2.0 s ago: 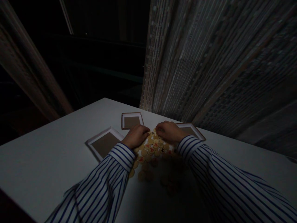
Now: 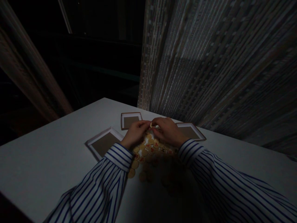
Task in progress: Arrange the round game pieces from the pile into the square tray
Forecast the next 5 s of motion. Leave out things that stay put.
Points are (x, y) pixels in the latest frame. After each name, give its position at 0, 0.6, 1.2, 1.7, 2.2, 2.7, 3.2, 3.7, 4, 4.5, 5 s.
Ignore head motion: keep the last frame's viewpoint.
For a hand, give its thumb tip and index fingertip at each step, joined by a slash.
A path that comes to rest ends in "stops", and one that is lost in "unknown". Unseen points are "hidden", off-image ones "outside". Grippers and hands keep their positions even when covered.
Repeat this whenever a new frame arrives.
round wooden game piece with black character: (152, 125) (155, 126) (160, 131) (174, 143) (211, 164) (239, 178) (253, 177) (251, 179) (247, 175) (249, 172) (243, 175)
left hand: (150, 123)/(153, 124) (154, 126)/(155, 124) (162, 133)/(159, 131) (174, 140)/(172, 140) (209, 162)/(203, 153) (235, 177)/(226, 165) (252, 177)/(242, 167) (245, 176)/(241, 171) (226, 175)/(225, 170) (215, 179)/(217, 173) (211, 179)/(213, 173)
right hand: (153, 129)/(151, 126) (156, 131)/(154, 124) (163, 138)/(159, 131) (176, 150)/(172, 140) (212, 172)/(205, 157) (244, 190)/(235, 172) (251, 188)/(244, 170) (250, 186)/(241, 171) (248, 182)/(240, 168) (249, 179)/(240, 166) (245, 180)/(236, 173)

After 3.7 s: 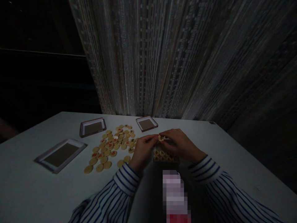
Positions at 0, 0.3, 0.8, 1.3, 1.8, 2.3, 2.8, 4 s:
round wooden game piece with black character: (161, 138) (164, 137) (167, 136) (168, 139) (170, 142) (171, 144) stops
left hand: (158, 138)/(160, 136) (155, 142)/(157, 140) (153, 148)/(156, 144) (152, 149)/(156, 146) (153, 150)/(157, 148) stops
right hand: (163, 142)/(159, 136) (165, 142)/(162, 135) (168, 140)/(164, 134) (170, 142)/(167, 140) (172, 144)/(168, 143) (173, 146)/(169, 145) (173, 147)/(170, 147) (174, 147)/(171, 149)

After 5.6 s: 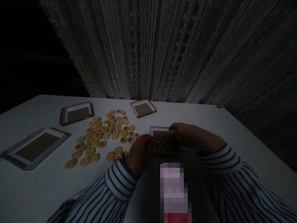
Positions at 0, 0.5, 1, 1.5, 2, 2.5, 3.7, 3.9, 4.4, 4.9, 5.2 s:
left hand: (150, 142)/(155, 139) (151, 142)/(155, 139) (152, 143)/(155, 139) (151, 143)/(155, 139) (152, 142)/(155, 139) (152, 142)/(155, 139) (141, 129)/(141, 129) (138, 126)/(138, 127) (124, 120)/(130, 126) (118, 118)/(125, 122) (124, 117)/(128, 121)
right hand: (176, 140)/(172, 141) (176, 139)/(173, 141) (175, 136)/(172, 138) (175, 134)/(172, 136) (174, 134)/(173, 136) (175, 134)/(172, 136) (175, 124)/(174, 125) (175, 122)/(173, 121) (177, 114)/(169, 107) (157, 98)/(147, 96) (159, 104)/(151, 102)

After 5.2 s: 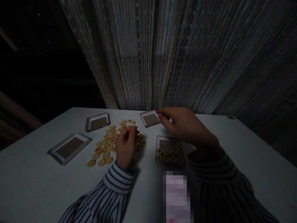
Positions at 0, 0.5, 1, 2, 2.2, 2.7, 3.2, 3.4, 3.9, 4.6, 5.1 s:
round wooden game piece with black character: (133, 146) (133, 146) (133, 146) (133, 146) (133, 146) (133, 146) (132, 146) (131, 145) (130, 138) (130, 134) (132, 135)
left hand: (134, 127)/(137, 130) (118, 123)/(120, 124) (116, 126)/(119, 126) (131, 148)/(133, 143) (131, 148)/(132, 144) (132, 148)/(132, 147) (132, 148)/(132, 146) (132, 147)/(131, 144) (130, 141)/(129, 136) (130, 137)/(127, 130) (131, 139)/(130, 130)
right hand: (161, 116)/(155, 114) (156, 118)/(152, 116) (155, 120)/(152, 118) (148, 135)/(146, 133) (147, 135)/(146, 133) (146, 138)/(144, 136) stops

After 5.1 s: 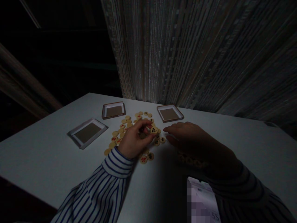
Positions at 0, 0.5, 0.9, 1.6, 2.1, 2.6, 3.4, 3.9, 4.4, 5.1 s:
round wooden game piece with black character: (154, 130) (157, 133) (159, 134) (161, 132) (163, 133) (164, 134) (185, 142) (199, 141) (201, 140) (197, 144)
left hand: (154, 134)/(152, 124) (157, 137)/(156, 127) (161, 139)/(157, 129) (161, 138)/(158, 130) (162, 137)/(160, 130) (161, 135)/(162, 129) (184, 144)/(183, 138) (192, 143)/(189, 139) (180, 152)/(184, 147) (180, 154)/(185, 150)
right hand: (170, 137)/(166, 133) (166, 136)/(162, 132) (165, 138)/(161, 134) (166, 137)/(163, 132) (166, 138)/(164, 133) (166, 138)/(164, 132) (185, 149)/(182, 142) (201, 146)/(197, 140) (205, 144)/(199, 140) (201, 146)/(195, 144)

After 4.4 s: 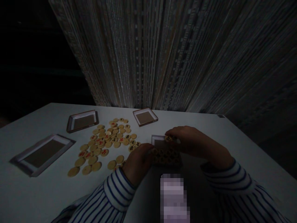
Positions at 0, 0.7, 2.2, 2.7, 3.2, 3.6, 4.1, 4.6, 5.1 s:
round wooden game piece with black character: (168, 139) (168, 143) (167, 145) stops
right hand: (171, 141)/(167, 139) (171, 144)/(167, 143) (170, 145)/(169, 147) (170, 145)/(168, 146) (172, 145)/(169, 148) (172, 145)/(168, 147) (175, 144)/(170, 146) (175, 142)/(170, 144) (169, 135)/(169, 137)

